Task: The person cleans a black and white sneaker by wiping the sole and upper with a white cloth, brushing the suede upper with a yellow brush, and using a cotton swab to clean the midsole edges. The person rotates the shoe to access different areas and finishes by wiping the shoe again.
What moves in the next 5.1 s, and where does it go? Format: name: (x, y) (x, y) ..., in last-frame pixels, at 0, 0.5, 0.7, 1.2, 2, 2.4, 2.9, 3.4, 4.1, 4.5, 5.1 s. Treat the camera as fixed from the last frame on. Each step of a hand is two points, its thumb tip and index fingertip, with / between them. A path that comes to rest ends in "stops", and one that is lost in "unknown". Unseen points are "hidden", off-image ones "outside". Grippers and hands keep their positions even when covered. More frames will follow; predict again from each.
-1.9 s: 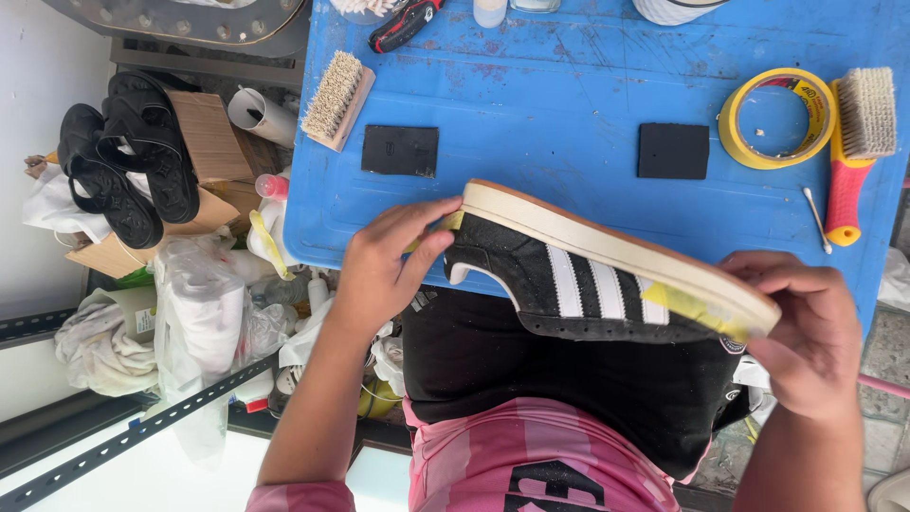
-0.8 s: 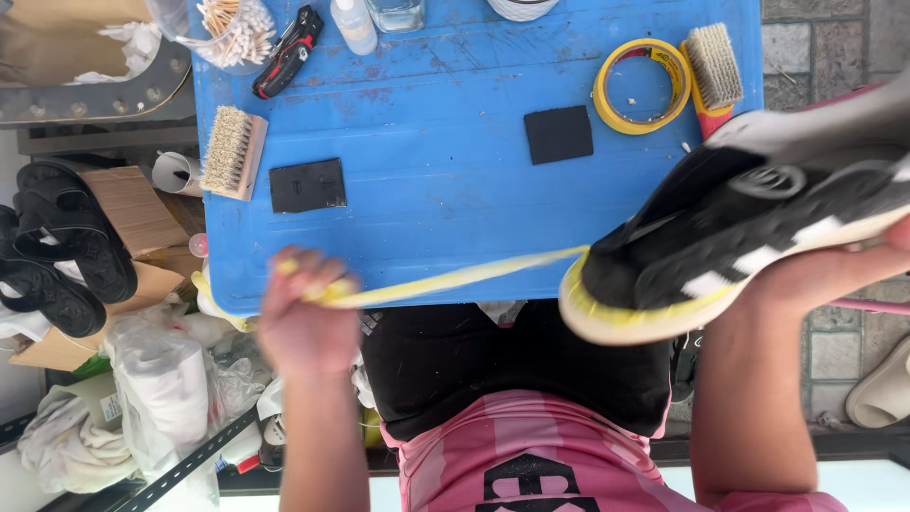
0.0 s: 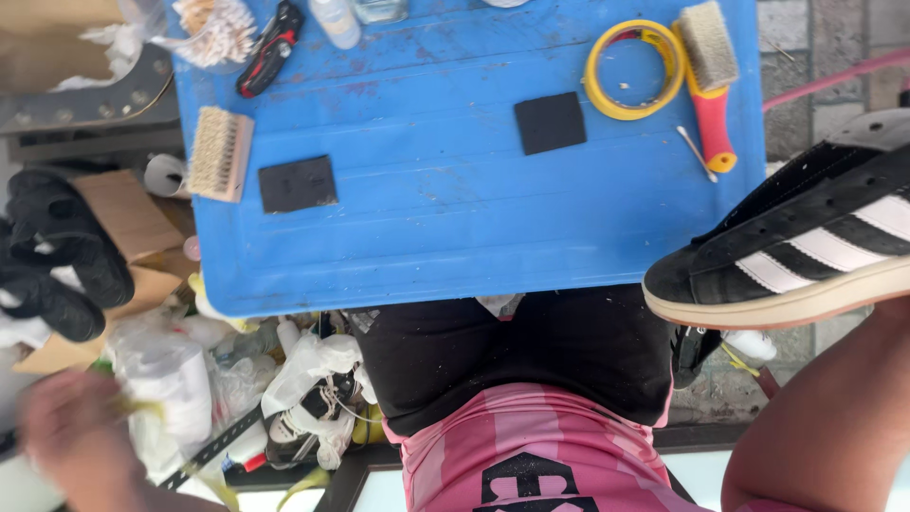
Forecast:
black sneaker with white stripes: (803, 235) (641, 211) (644, 198) (552, 283) (528, 293) (452, 265) (449, 214) (445, 192) (448, 190) (456, 195) (457, 188)
strip of yellow masking tape: (178, 448) (246, 433) (333, 375) (283, 356) stops
yellow brush with red handle: (708, 82) (708, 82) (708, 82) (708, 82) (708, 82) (708, 82) (736, 81) (680, 103) (517, 137) (561, 90) (492, 152)
left hand: (115, 392)/(118, 387) (320, 392)/(328, 387) (330, 378)/(327, 379) (534, 334)/(578, 252) (487, 178)/(471, 106) (386, 227)/(352, 159) (348, 231)/(311, 207) (471, 278)/(455, 216) (487, 263)/(489, 208) (480, 254)/(488, 208) (485, 264)/(492, 209)
right hand: outside (794, 229)/(746, 137) (747, 221)/(752, 135) (607, 216)/(620, 169) (552, 217)/(537, 159) (605, 174)/(620, 145) (731, 139)/(773, 113) (739, 153)/(749, 126) (559, 175)/(585, 141) (588, 112)/(618, 103) (521, 175)/(553, 155)

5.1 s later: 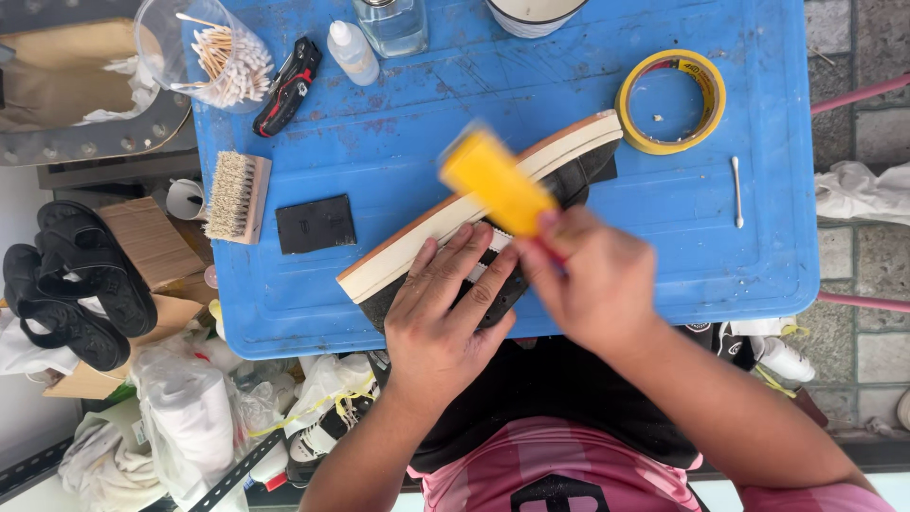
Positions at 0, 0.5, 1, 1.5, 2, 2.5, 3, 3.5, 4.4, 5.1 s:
black sneaker with white stripes: (476, 225) (462, 219) (478, 253) (481, 223) (465, 257) (466, 251) (460, 251) (451, 286) (448, 253) (424, 269)
yellow brush with red handle: (515, 199) (592, 111) (644, 112) (644, 116) (697, 163) (614, 297) (655, 232) (627, 235) (706, 238) (624, 256)
left hand: (506, 300)/(513, 249) (458, 276)/(490, 220) (416, 213)/(420, 193) (472, 280)/(419, 227) (439, 268)/(415, 250) (450, 241)/(395, 241) (444, 228)/(387, 235) (405, 284)/(353, 302) (483, 302)/(452, 298) (552, 282)/(535, 175)
right hand: (543, 212)/(577, 193) (590, 168)/(621, 171) (654, 158)/(651, 133) (639, 159)/(644, 124) (693, 207)/(711, 164) (620, 315)/(642, 263) (626, 277)/(648, 232) (645, 275)/(642, 235) (680, 261)/(722, 214) (639, 276)/(631, 241)

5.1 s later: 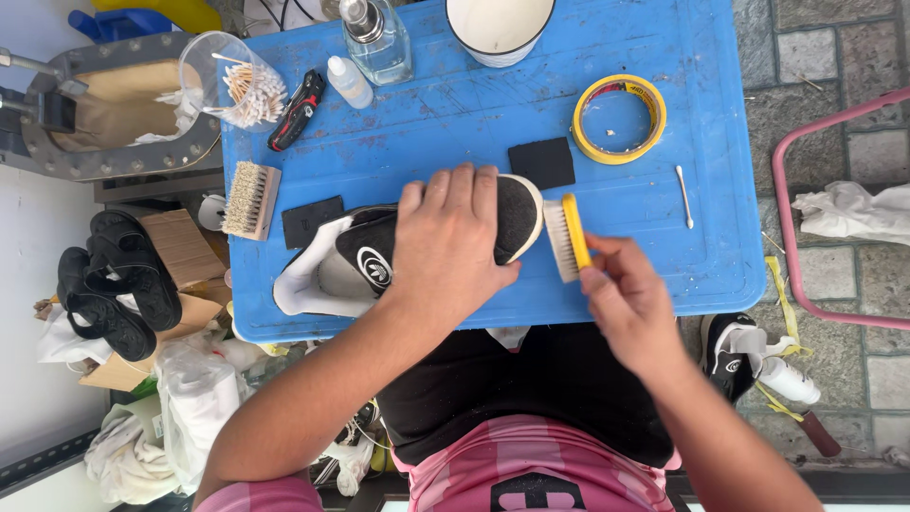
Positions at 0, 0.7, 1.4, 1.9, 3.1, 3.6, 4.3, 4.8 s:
black sneaker with white stripes: (398, 253) (402, 266) (395, 257) (391, 250) (446, 240) (447, 236) (401, 225) (416, 216)
yellow brush with red handle: (572, 245) (583, 249) (581, 250) (574, 258) (618, 230) (632, 238) (632, 238) (615, 233)
left hand: (512, 270)/(490, 173) (515, 285)/(506, 191) (521, 280)/(500, 176) (514, 276)/(501, 179) (475, 315)/(500, 201) (477, 311)/(502, 201) (521, 265)/(507, 174) (448, 220)/(427, 223)
right hand: (592, 267)/(586, 236) (603, 277)/(591, 247) (588, 282)/(590, 247) (582, 287)/(582, 256) (612, 256)/(618, 204) (524, 266)/(543, 231) (572, 274)/(607, 252) (620, 261)/(631, 234)

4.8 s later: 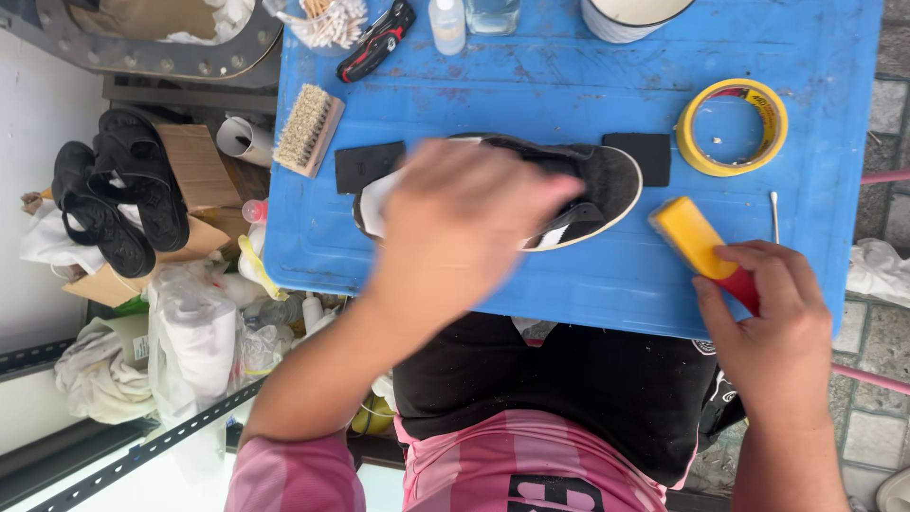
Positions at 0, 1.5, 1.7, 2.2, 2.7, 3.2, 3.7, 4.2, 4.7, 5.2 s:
black sneaker with white stripes: (512, 192) (509, 192) (511, 190) (515, 188) (533, 194) (532, 195) (495, 189) (527, 210) (517, 174) (494, 152)
yellow brush with red handle: (708, 253) (621, 221) (491, 325) (557, 300) (567, 339) (540, 370) (604, 328) (641, 309) (712, 274) (668, 235)
left hand: (549, 204)/(522, 203) (408, 236)/(404, 261) (404, 230)/(402, 258) (427, 244)/(433, 269) (463, 255)/(454, 287) (478, 269)/(469, 266) (502, 311)/(469, 286) (548, 365)/(522, 323) (709, 233)/(634, 204) (697, 61)/(644, 70)
right hand: (702, 283)/(726, 258) (591, 263)/(616, 232) (516, 315)/(531, 273) (550, 326)/(565, 292) (568, 359)/(584, 329) (563, 369)/(574, 335) (599, 357)/(628, 329) (632, 327)/(670, 300) (700, 298)/(738, 273) (654, 241)/(707, 218)

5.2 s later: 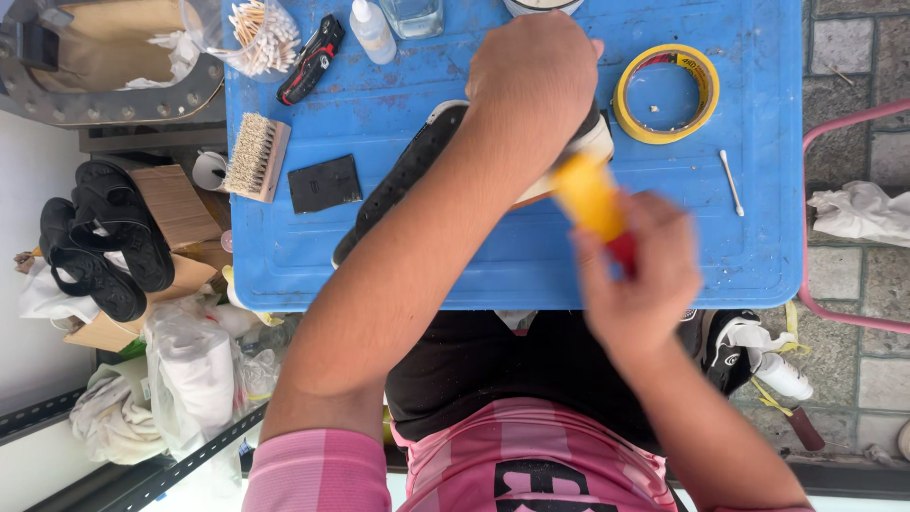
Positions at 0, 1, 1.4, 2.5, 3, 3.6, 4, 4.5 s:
black sneaker with white stripes: (434, 156) (478, 148) (476, 154) (477, 163) (485, 218) (476, 246) stops
yellow brush with red handle: (597, 210) (455, 244) (458, 245) (484, 312) (616, 175) (745, 42) stops
small bunch of cotton swabs: hidden hidden hidden hidden hidden hidden outside (164, 16)
left hand: (600, 42)/(557, 58) (448, 135)/(441, 78) (451, 149)/(438, 90) (457, 168)/(450, 116) (470, 286)/(502, 271) (243, 58)/(253, 24) outside (177, 17)/(178, 7)
right hand: (581, 217)/(621, 188) (475, 265)/(491, 222) (468, 274)/(481, 231) (522, 304)/(534, 296) unknown

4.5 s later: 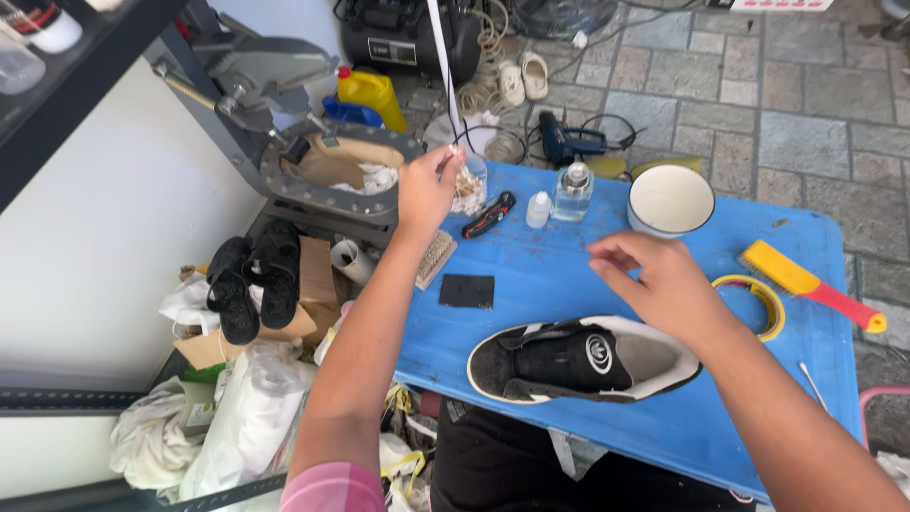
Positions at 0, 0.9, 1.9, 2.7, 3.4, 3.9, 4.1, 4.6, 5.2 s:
black sneaker with white stripes: (583, 360) (583, 360) (601, 356) (565, 379) (550, 324) (558, 304) stops
single cotton swab: hidden (660, 313) (773, 364) (683, 322) (742, 323) (700, 347) (682, 345) (680, 345) (668, 352)
small bunch of cotton swabs: (452, 156) (647, 302) (591, 354) (516, 355) (567, 284) (566, 259) stops
left hand: (460, 160)/(460, 155) (656, 311)/(661, 298) (604, 350)/(631, 333) (571, 383)/(528, 331) (553, 325)/(588, 316) (572, 277)/(573, 258) stops
right hand: (598, 267)/(596, 253) (676, 328)/(679, 309) (775, 362)/(774, 360) (675, 330)/(686, 318) (737, 322)/(747, 321) (706, 354)/(712, 354) (687, 354)/(688, 349) (683, 346)/(687, 340) (670, 353)/(675, 349)

